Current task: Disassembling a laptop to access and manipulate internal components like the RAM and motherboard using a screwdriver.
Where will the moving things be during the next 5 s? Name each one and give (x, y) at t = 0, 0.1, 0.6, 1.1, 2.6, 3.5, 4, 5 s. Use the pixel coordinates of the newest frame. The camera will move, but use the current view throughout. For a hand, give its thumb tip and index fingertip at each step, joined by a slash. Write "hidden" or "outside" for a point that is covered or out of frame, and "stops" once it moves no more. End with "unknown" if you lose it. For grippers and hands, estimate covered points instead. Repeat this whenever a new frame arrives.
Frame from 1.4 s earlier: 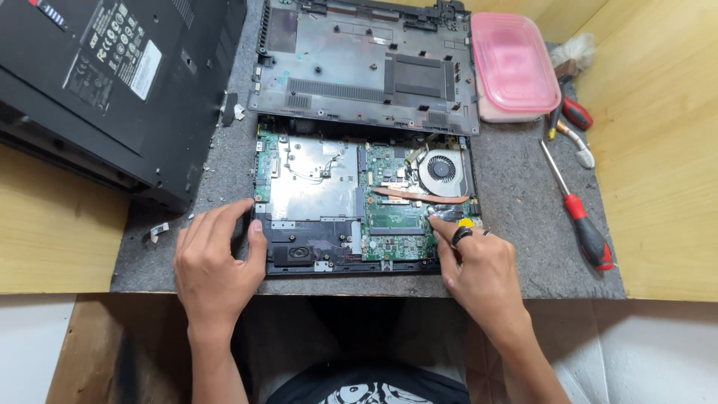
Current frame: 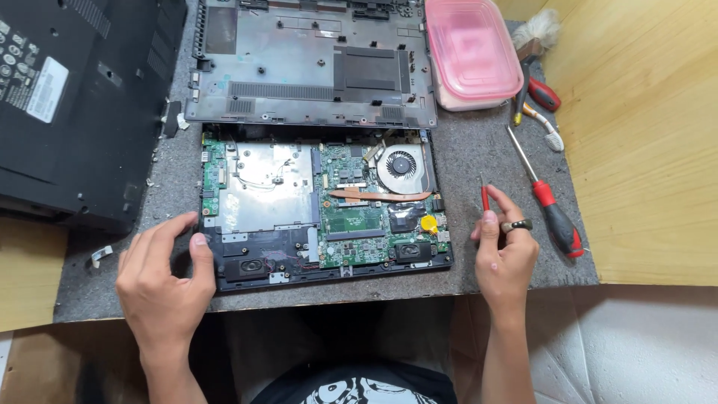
small red screwdriver: (485, 198) (484, 198) (476, 205) stops
small silver metal bracket: (101, 256) (101, 256) (101, 256) (101, 256) (101, 256) (101, 256) (133, 233) hidden
left hand: (193, 237)/(194, 220) (193, 238)/(194, 219) (191, 237)/(193, 218) (193, 235)/(194, 219) (211, 231)/(208, 180) (158, 241)/(89, 222) (174, 222)/(162, 209) (188, 181)/(184, 150)

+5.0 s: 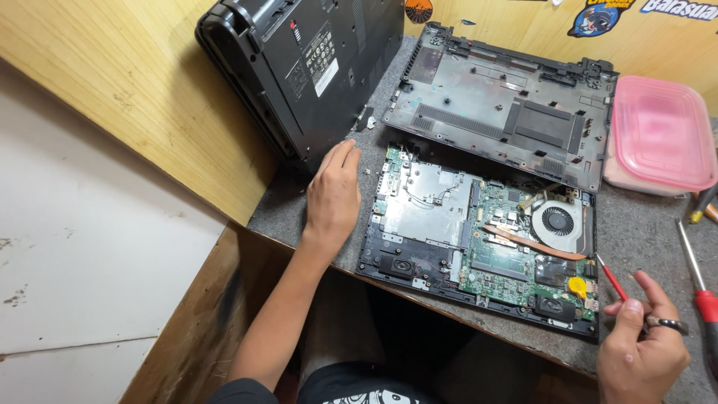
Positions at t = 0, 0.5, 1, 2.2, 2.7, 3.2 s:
left hand: (348, 175)/(357, 150) (375, 141)/(369, 135) (335, 159)/(343, 162) (314, 162)/(322, 173) (318, 160)/(323, 169) (321, 139)/(340, 154)
right hand: (636, 303)/(644, 272) (634, 303)/(637, 275) (636, 302)/(631, 274) (639, 305)/(629, 277) stops

